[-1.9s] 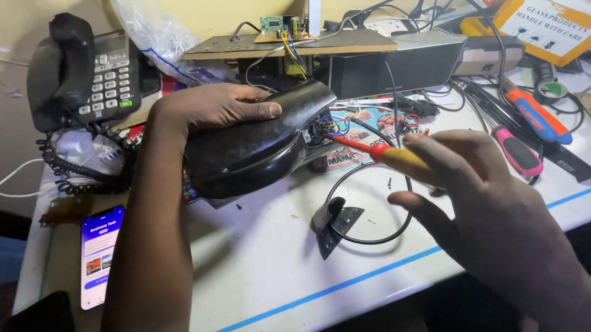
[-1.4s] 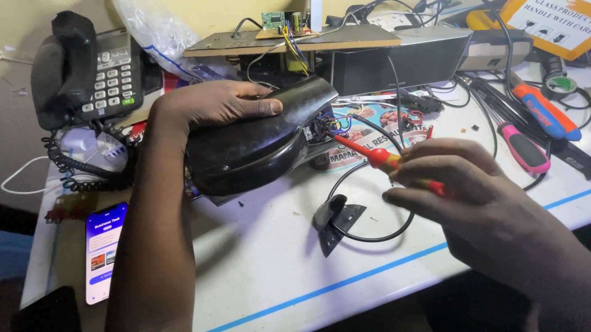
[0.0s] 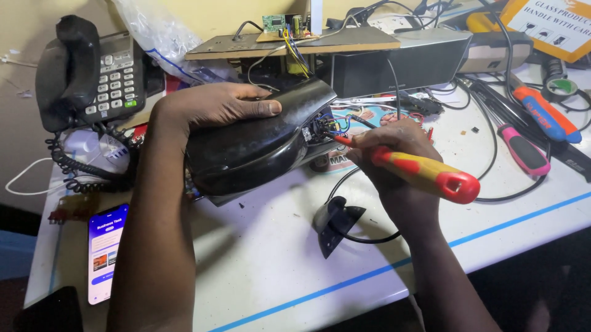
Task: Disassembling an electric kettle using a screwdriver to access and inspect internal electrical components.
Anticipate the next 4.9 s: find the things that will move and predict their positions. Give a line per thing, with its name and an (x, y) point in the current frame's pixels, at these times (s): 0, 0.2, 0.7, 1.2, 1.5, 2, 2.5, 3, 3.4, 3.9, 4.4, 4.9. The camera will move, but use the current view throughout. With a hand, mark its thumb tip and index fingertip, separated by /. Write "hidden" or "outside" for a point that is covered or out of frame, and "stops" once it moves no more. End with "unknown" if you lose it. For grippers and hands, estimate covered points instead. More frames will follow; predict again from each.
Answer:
red and yellow screwdriver: (406, 166) (406, 162) (412, 160) (410, 168) (428, 166) (398, 155) (375, 142) (382, 157) (387, 161) (377, 168) (377, 175) (382, 171)
left hand: (280, 105)/(272, 100) (280, 107)/(273, 102) (280, 106)/(275, 104) (280, 109)/(274, 104) (281, 108)/(273, 100) (281, 108)/(273, 97) (280, 107)/(273, 98) (281, 107)/(273, 99) (281, 109)/(273, 99) (280, 110)/(273, 102) (279, 111)/(277, 111) (279, 113)/(276, 104)
right hand: (352, 151)/(361, 143) (353, 152)/(361, 147) (355, 154)/(362, 138) (360, 155)/(362, 140) (364, 157)/(380, 137) (342, 145)/(354, 127) (337, 153)/(343, 135) (360, 160)/(372, 133) (370, 185)/(408, 148) (381, 204)/(367, 153) (367, 208)/(377, 182) (398, 215)/(370, 173)

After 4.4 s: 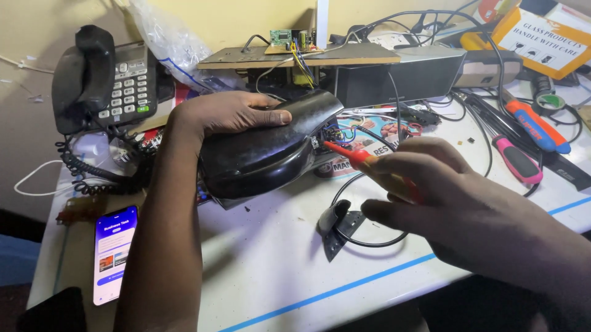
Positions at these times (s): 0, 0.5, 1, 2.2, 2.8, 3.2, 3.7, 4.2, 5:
red and yellow screwdriver: (383, 172) (387, 170) (397, 155) (392, 159) (390, 158) (390, 157) (396, 152) stops
right hand: (374, 204)/(384, 179) (402, 212)/(376, 172) (384, 204)/(376, 149) (391, 194)/(391, 151) (402, 181)/(382, 169) (398, 185)/(386, 155) (400, 185)/(392, 145) (402, 179)/(403, 143) (405, 172)/(387, 153)

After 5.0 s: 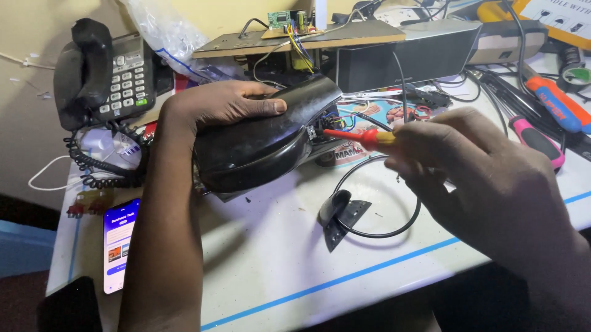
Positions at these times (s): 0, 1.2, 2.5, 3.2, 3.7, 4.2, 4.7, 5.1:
red and yellow screwdriver: (388, 140) (452, 160) (443, 142) stops
kettle switch assembly with wires and cord: (326, 124) (326, 124) (331, 132) (332, 133) (331, 136) stops
right hand: (402, 161)/(380, 142) (459, 179)/(454, 169) (344, 134)/(350, 133) (348, 133)/(354, 140) (356, 150)/(349, 131) (334, 165)/(348, 132) (331, 163)/(354, 134) (342, 152)/(346, 130)

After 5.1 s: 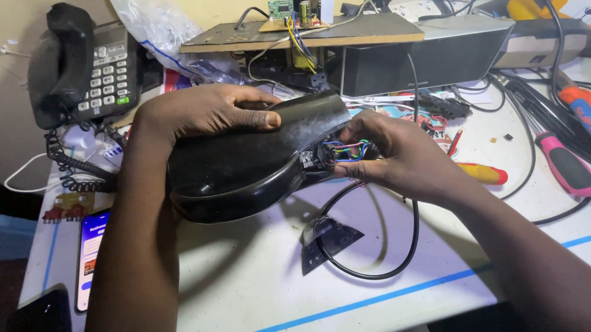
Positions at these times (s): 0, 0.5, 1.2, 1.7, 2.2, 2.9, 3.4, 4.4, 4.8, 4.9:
red and yellow screwdriver: (464, 171) (452, 174) (502, 208) (449, 210) (455, 206) (438, 215) (423, 215) (436, 216) (471, 192) (450, 193)
right hand: (339, 172)/(345, 145) (448, 178)/(450, 171) (509, 225)/(585, 201) (440, 220)/(522, 211) (458, 212)/(534, 199) (426, 223)/(498, 219) (411, 249)/(427, 188) (425, 230)/(461, 210) (469, 209)/(553, 201) (445, 202)/(523, 193)

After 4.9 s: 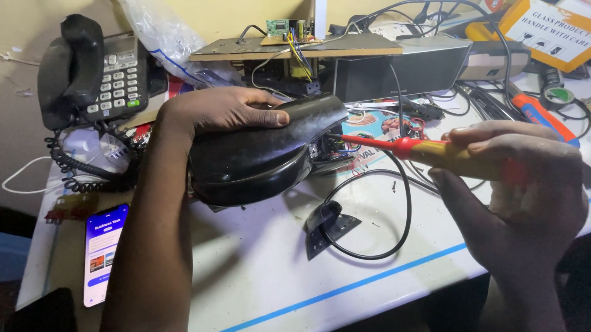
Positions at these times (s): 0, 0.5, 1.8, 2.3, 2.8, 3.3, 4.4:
red and yellow screwdriver: (439, 154) (428, 147) (406, 152) (422, 147) (428, 147) (436, 148) (440, 165)
right hand: (434, 169)/(491, 151) (419, 153)/(472, 140) (413, 171)/(412, 161) (416, 170)/(417, 134) (431, 165)/(425, 150) (442, 168)/(440, 155) (345, 161)/(347, 137)

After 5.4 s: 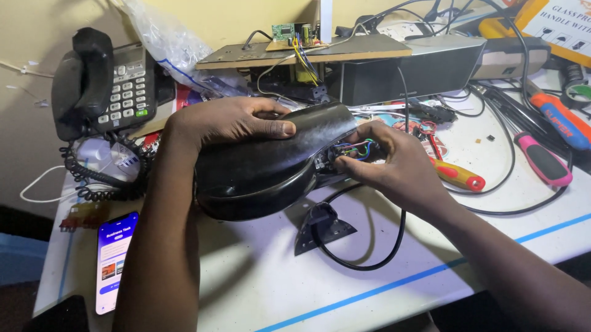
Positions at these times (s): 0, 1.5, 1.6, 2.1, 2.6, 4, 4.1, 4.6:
kettle switch assembly with wires and cord: (332, 158) (334, 160) (333, 162) (334, 159) (333, 159) (388, 126) (388, 129) (398, 138)
right hand: (339, 163)/(351, 143) (337, 163)/(344, 140) (339, 165)/(346, 143) (344, 160)/(349, 144) (344, 167)/(347, 142) (410, 130)/(406, 123) (408, 132)/(403, 127) (415, 134)/(410, 149)

